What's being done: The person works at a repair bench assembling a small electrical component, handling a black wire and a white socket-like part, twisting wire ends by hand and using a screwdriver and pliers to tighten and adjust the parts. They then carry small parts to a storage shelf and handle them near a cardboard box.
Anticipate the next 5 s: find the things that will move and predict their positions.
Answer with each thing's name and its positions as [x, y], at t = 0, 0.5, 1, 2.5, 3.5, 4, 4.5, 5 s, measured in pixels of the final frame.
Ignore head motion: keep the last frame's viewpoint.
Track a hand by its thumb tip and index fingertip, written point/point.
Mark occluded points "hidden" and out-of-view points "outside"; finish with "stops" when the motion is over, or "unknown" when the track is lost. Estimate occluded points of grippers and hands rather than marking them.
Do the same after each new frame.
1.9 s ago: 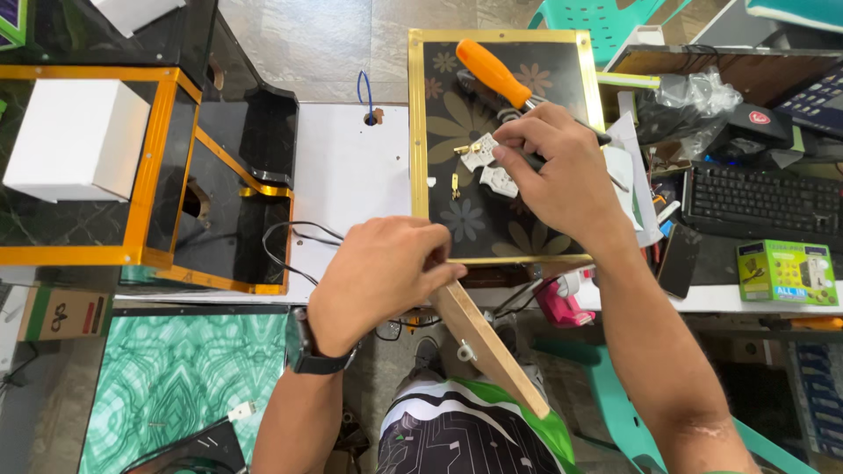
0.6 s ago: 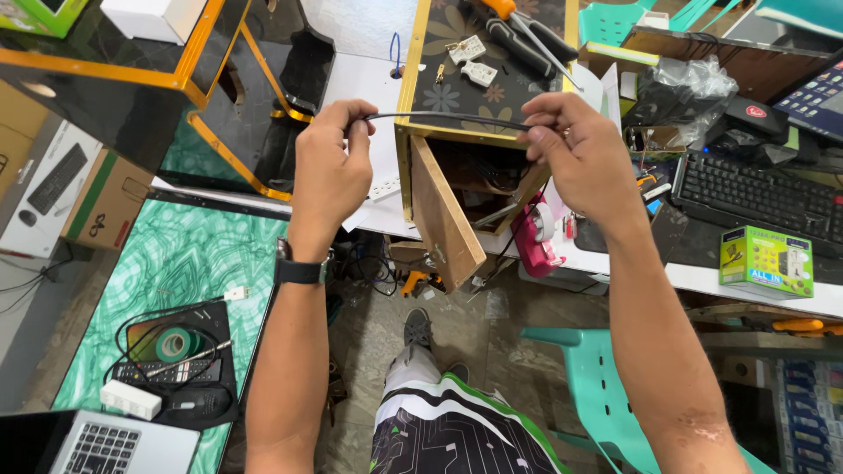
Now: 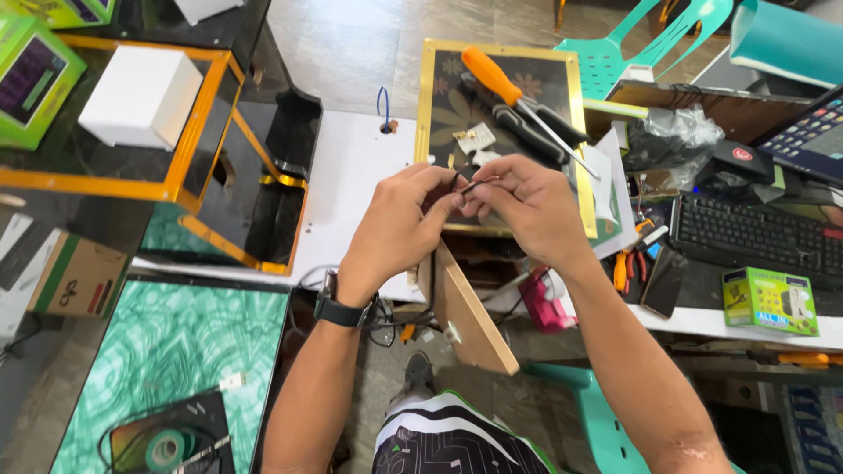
black electrical wire: [464, 188] [431, 197] [436, 190] [428, 194] [426, 196] [428, 192] [429, 198] [430, 189]
left hand: [456, 197]/[458, 184] [457, 142]/[462, 142] [464, 131]/[469, 142] [446, 132]/[451, 132] [444, 131]/[450, 133] [447, 136]/[451, 136] stops
right hand: [480, 187]/[477, 179] [478, 138]/[477, 131] [480, 127]/[477, 119] [482, 129]/[487, 125] [484, 126]/[483, 119] [465, 151]/[463, 133] [468, 143]/[471, 145] [458, 136]/[460, 127]

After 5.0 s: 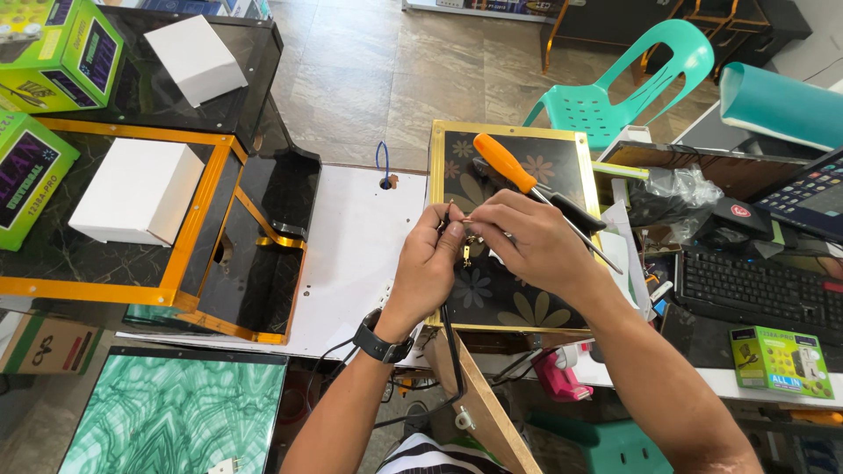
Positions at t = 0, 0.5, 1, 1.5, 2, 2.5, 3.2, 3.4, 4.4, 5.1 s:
black electrical wire: [444, 280] [445, 286] [442, 286] [441, 287] [442, 285] [444, 286] [445, 288] [446, 288] [451, 302] [456, 298]
left hand: [461, 224]/[464, 222] [475, 233]/[472, 231] [469, 229]/[463, 228] [467, 227]/[471, 229] [467, 227]/[466, 224] [471, 229]/[470, 229] [473, 229]/[476, 232] [472, 228]/[478, 233] [496, 252]/[493, 241] [489, 246]/[491, 234]
right hand: [475, 230]/[476, 220] [502, 205]/[502, 203] [478, 232]/[475, 218] [479, 231]/[480, 221] [478, 231]/[476, 240] [487, 224]/[487, 242] [510, 228]/[509, 227] [499, 237]/[489, 223] [504, 239]/[507, 243] [508, 233]/[503, 228]

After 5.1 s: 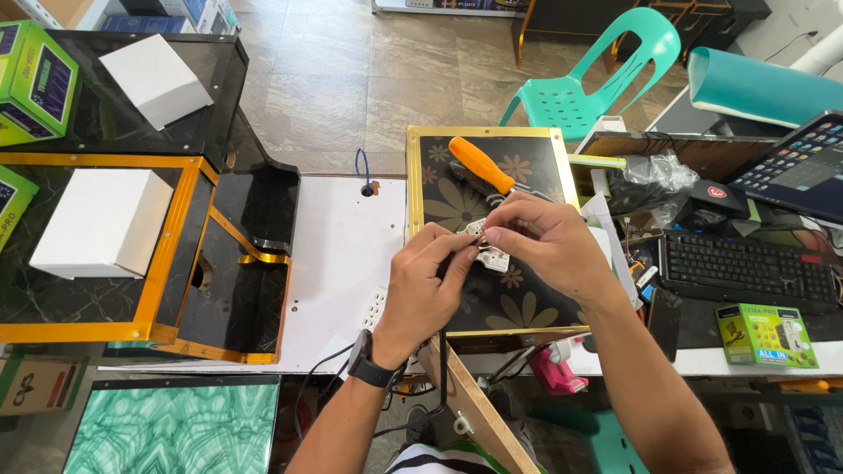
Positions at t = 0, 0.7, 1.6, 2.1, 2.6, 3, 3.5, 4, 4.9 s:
right hand: [490, 235]/[485, 231] [486, 239]/[484, 238] [485, 234]/[480, 230] [487, 235]/[480, 229] [485, 236]/[482, 231] [482, 239]/[483, 238] [472, 256]/[473, 252] [474, 254]/[475, 246] [484, 251]/[485, 249]

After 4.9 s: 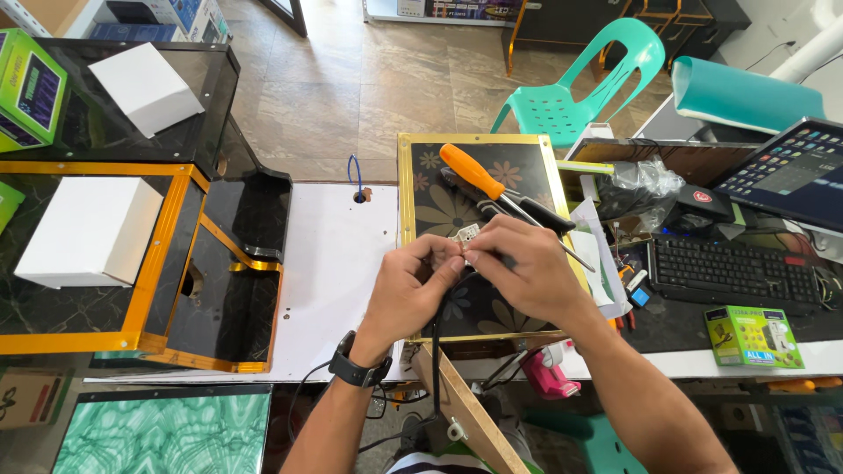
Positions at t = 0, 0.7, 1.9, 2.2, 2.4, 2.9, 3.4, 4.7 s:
left hand: [461, 260]/[461, 257] [463, 255]/[459, 252] [470, 267]/[467, 260] [470, 268]/[470, 262] [466, 266]/[467, 260] [468, 273]/[470, 268] [473, 275]/[469, 269] [467, 271]/[452, 269]
right hand: [476, 256]/[476, 254] [475, 257]/[476, 252] [480, 259]/[493, 253] [480, 244]/[492, 259] [501, 251]/[485, 234] [506, 275]/[479, 269] [484, 263]/[494, 272] [487, 282]/[490, 260]

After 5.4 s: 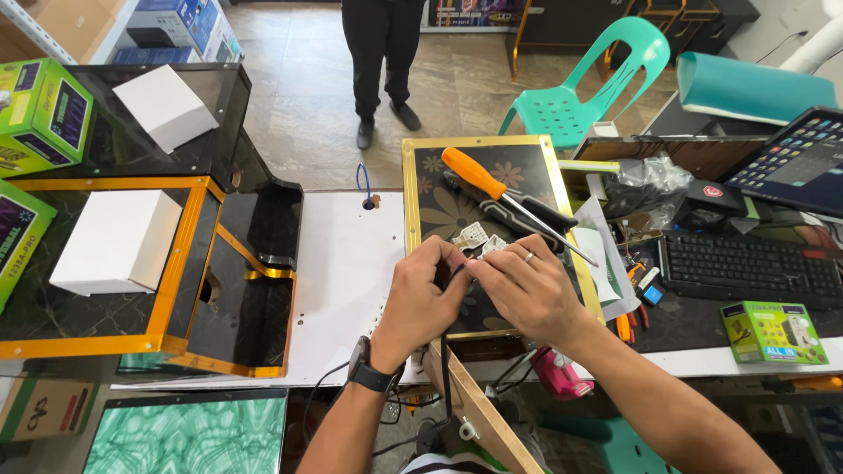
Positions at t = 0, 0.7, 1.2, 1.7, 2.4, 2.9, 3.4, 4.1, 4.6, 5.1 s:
black electrical wire: [444, 316] [444, 313] [441, 312] [442, 311] [440, 312] [443, 318] [439, 316] [436, 309] [432, 302] [422, 300]
left hand: [468, 268]/[458, 264] [464, 259]/[464, 257] [464, 257]/[464, 254] [460, 256]/[461, 250] [463, 260]/[469, 252] [472, 269]/[471, 261] [461, 256]/[462, 251] [468, 263]/[447, 251] [454, 255]/[434, 246] [425, 247]/[409, 246]
right hand: [481, 274]/[476, 261] [480, 261]/[486, 265] [477, 264]/[473, 252] [480, 261]/[485, 259] [495, 245]/[483, 234] [480, 249]/[489, 251] [487, 272]/[488, 267] [471, 244]/[490, 247] [480, 245]/[471, 236] [494, 225]/[495, 219]

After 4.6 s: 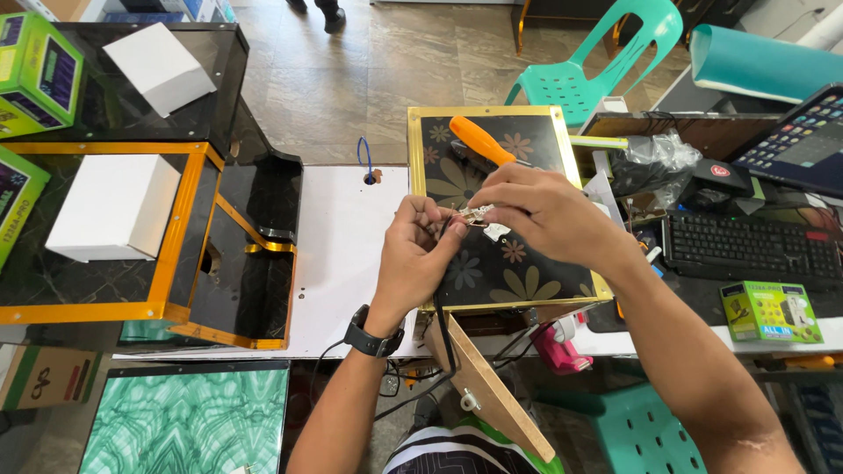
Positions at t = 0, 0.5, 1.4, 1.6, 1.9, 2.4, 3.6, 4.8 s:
black electrical wire: [437, 274] [426, 272] [422, 263] [428, 264] [434, 267] [435, 265] [426, 258] [407, 241]
small brass plug prong: [472, 216] [466, 217] [459, 211] [471, 219] [474, 224] [467, 229] [481, 232] [481, 232]
orange-handled screwdriver: [504, 158] [504, 158] [504, 158] [504, 158] [504, 158] [504, 158] [503, 129] [489, 137]
black and grey pliers: [507, 177] [507, 177] [507, 177] [507, 177] [507, 177] [507, 177] [507, 177] [494, 201]
left hand: [460, 227]/[440, 218] [431, 219]/[415, 218] [443, 224]/[440, 214] [451, 228]/[448, 217] [458, 233]/[457, 222] [457, 230]/[454, 222] [446, 217]/[442, 213] [425, 201]/[421, 194]
right hand: [488, 217]/[479, 207] [502, 197]/[503, 190] [486, 209]/[477, 202] [483, 209]/[480, 210] [484, 211]/[485, 218] [475, 220]/[479, 227] [515, 138]/[518, 135] [505, 232]/[497, 214]

